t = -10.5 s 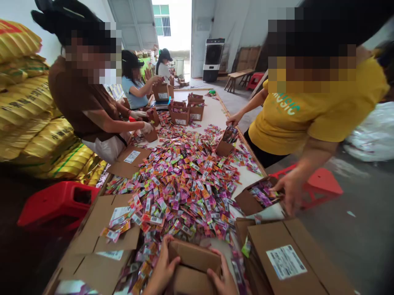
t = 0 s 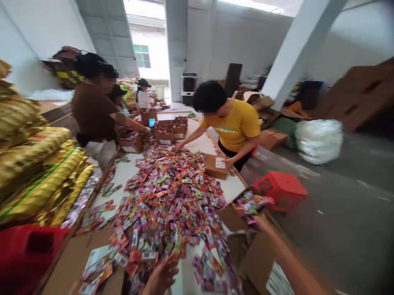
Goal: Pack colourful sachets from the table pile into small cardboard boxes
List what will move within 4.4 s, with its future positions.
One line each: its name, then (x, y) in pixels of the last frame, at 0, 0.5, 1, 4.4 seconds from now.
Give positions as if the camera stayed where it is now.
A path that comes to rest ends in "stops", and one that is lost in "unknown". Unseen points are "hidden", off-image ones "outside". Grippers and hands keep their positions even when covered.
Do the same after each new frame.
brown cardboard box with white label: (89, 261) (80, 259) (69, 257) (191, 283)

